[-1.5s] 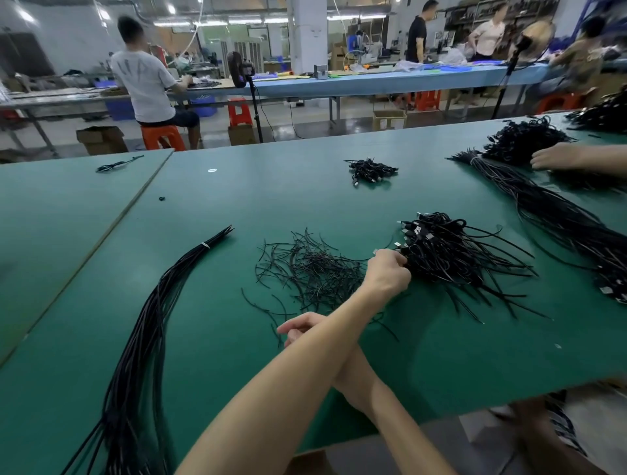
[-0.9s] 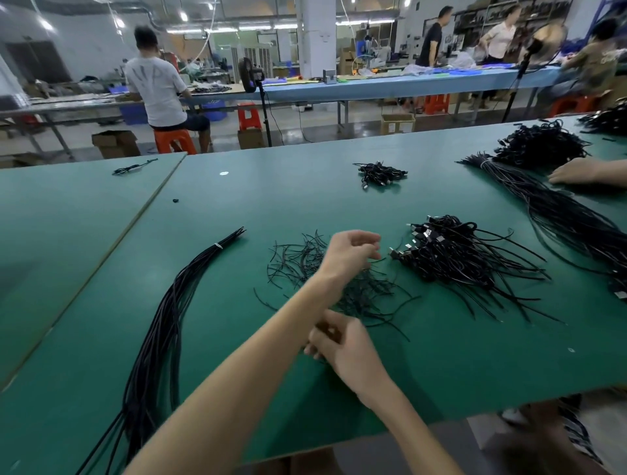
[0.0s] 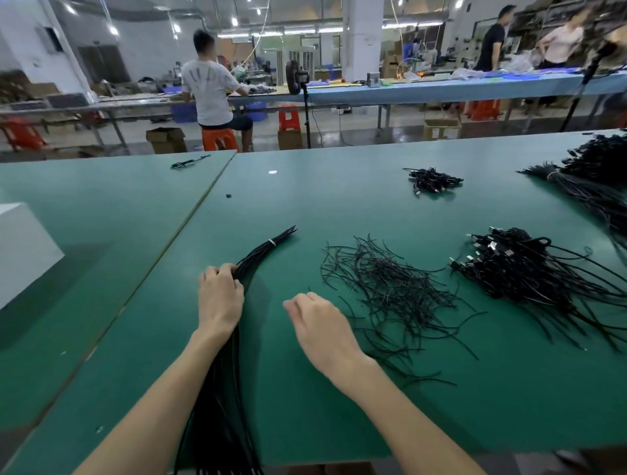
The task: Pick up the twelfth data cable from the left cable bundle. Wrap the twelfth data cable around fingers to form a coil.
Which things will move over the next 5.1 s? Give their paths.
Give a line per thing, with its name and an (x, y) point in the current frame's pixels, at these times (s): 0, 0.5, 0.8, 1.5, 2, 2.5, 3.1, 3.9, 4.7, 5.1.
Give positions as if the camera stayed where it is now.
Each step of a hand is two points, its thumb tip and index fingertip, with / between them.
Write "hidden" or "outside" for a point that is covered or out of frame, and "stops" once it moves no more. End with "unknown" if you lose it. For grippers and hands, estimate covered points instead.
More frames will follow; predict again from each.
black USB data cable: hidden hidden (238, 287) (285, 324) (290, 360) (320, 328) (334, 297) (304, 273) (268, 276) (276, 282)
bundle of long black cables: (225, 325) (219, 321) (223, 326) (230, 334) (234, 327) (224, 320) (215, 314) stops
left hand: (233, 281)/(230, 269) (227, 275)/(225, 265) (231, 278)/(235, 268) (231, 291)/(249, 260) (291, 270)/(300, 252) (258, 263)/(256, 246) (314, 320)/(312, 341) (280, 248)/(292, 254) (338, 276)/(340, 280) (356, 281)/(345, 318)
right hand: (288, 300)/(294, 319) (236, 285)/(236, 303) (240, 285)/(236, 294) (293, 259)/(279, 268) (281, 302)/(271, 310) (324, 271)/(312, 277) (411, 238)/(401, 234) (331, 308)/(316, 318) (349, 311)/(347, 299) (379, 274)/(376, 270)

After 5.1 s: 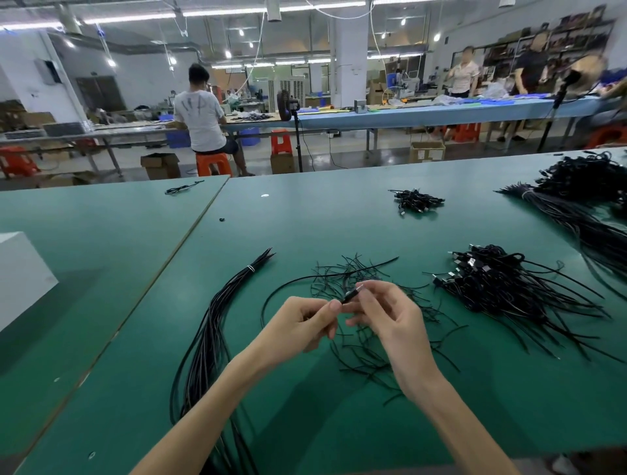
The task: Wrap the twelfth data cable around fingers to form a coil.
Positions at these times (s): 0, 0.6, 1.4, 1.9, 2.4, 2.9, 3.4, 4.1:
black USB data cable: (266, 302) (287, 307) (302, 352) (317, 326) (309, 321) (297, 336) (302, 303) (315, 337)
left hand: (341, 298)/(332, 334) (353, 303)/(375, 342) (294, 273)/(280, 321) (312, 346)/(314, 384) (331, 327)/(354, 344) (297, 279)/(314, 307) (306, 292)/(337, 319) (323, 341)/(296, 386)
right hand: (361, 292)/(359, 288) (353, 293)/(338, 305) (316, 358)/(333, 375) (333, 312)/(342, 329) (318, 296)/(314, 317) (316, 289)/(308, 307) (314, 306)/(310, 320) (315, 340)/(332, 364)

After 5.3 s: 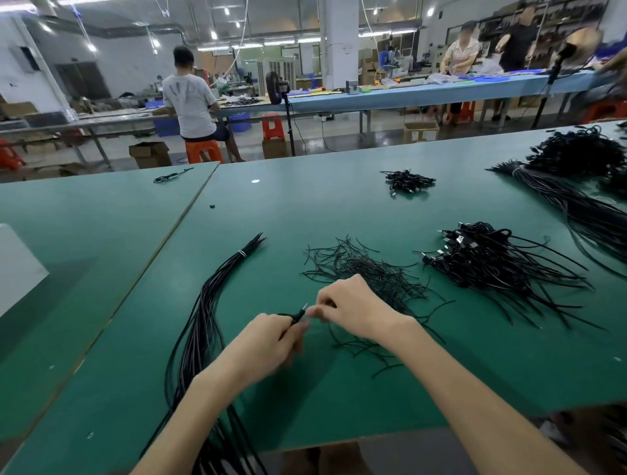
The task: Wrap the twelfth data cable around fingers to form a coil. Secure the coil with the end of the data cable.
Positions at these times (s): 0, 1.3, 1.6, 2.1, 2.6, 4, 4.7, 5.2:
left hand: (308, 320)/(294, 352) (279, 271)/(285, 299) (283, 275)/(285, 307) (290, 284)/(298, 316) (291, 287)/(299, 310) (288, 290)/(307, 313) (289, 293)/(305, 309) (290, 292)/(304, 319)
right hand: (308, 306)/(323, 316) (290, 320)/(296, 313) (288, 329)/(286, 314) (301, 328)/(300, 304) (300, 324)/(292, 306) (311, 323)/(313, 290) (301, 322)/(311, 289) (309, 324)/(313, 290)

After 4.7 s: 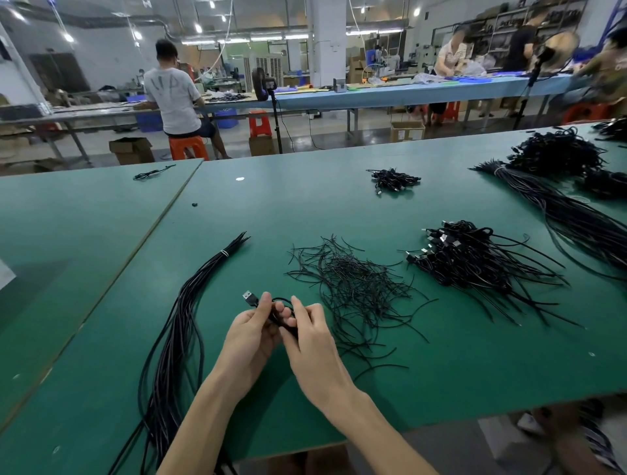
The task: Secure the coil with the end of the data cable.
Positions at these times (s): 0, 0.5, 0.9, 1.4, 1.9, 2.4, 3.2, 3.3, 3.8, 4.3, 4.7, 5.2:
black USB data cable: (280, 317) (283, 316) (286, 316) (282, 313) (286, 311) (279, 312) (290, 317) (290, 317) (315, 299) (344, 288) (348, 287) (325, 293)
thin black twist tie: hidden hidden hidden hidden hidden hidden hidden hidden hidden (323, 282) (312, 287) (332, 303)
left hand: (271, 295)/(287, 310) (272, 293)/(286, 321) (281, 300)/(293, 316) (280, 308)/(289, 319) (286, 311)/(290, 300) (282, 314)/(287, 310) (291, 317)/(298, 316) (292, 318)/(299, 317) (306, 304)/(312, 302) (323, 281)/(317, 281) (310, 282)/(302, 285) (333, 310)/(330, 289)
right hand: (284, 324)/(294, 290) (291, 325)/(296, 291) (294, 326)/(299, 293) (285, 322)/(296, 293) (288, 321)/(292, 291) (283, 326)/(285, 319) (297, 330)/(305, 339) (297, 330)/(306, 339) (319, 309)/(320, 333) (345, 296)/(336, 321) (349, 296)/(337, 319) (329, 308)/(320, 328)

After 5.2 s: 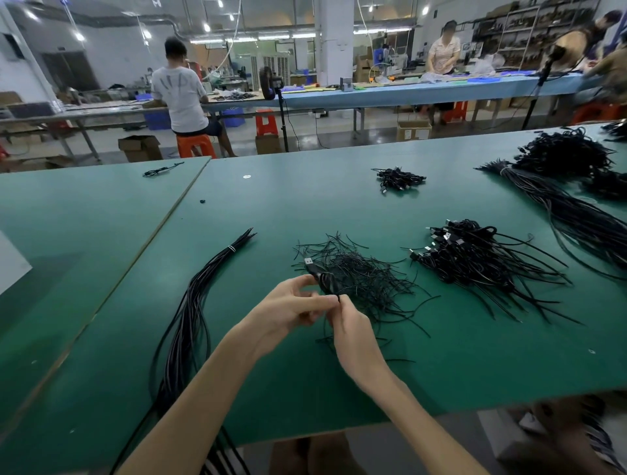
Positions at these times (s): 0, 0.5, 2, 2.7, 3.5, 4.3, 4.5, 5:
black USB data cable: (329, 287) (324, 291) (329, 298) (326, 298) (328, 294) (328, 300) (329, 299) (333, 304)
thin black twist tie: (336, 297) (327, 299) (331, 312) (326, 307) (324, 300) (327, 308) (328, 306) (326, 299)
left hand: (337, 303)/(335, 283) (325, 302)/(333, 283) (332, 313)/(339, 282) (323, 308)/(334, 302) (321, 304)/(328, 310) (325, 309)/(324, 307) (324, 308)/(323, 305) (321, 297)/(320, 296)
right hand: (333, 301)/(324, 320) (326, 300)/(326, 325) (334, 299)/(341, 326) (332, 297)/(334, 325) (328, 296)/(330, 326) (331, 303)/(326, 304) (334, 302)/(328, 304) (333, 302)/(323, 311)

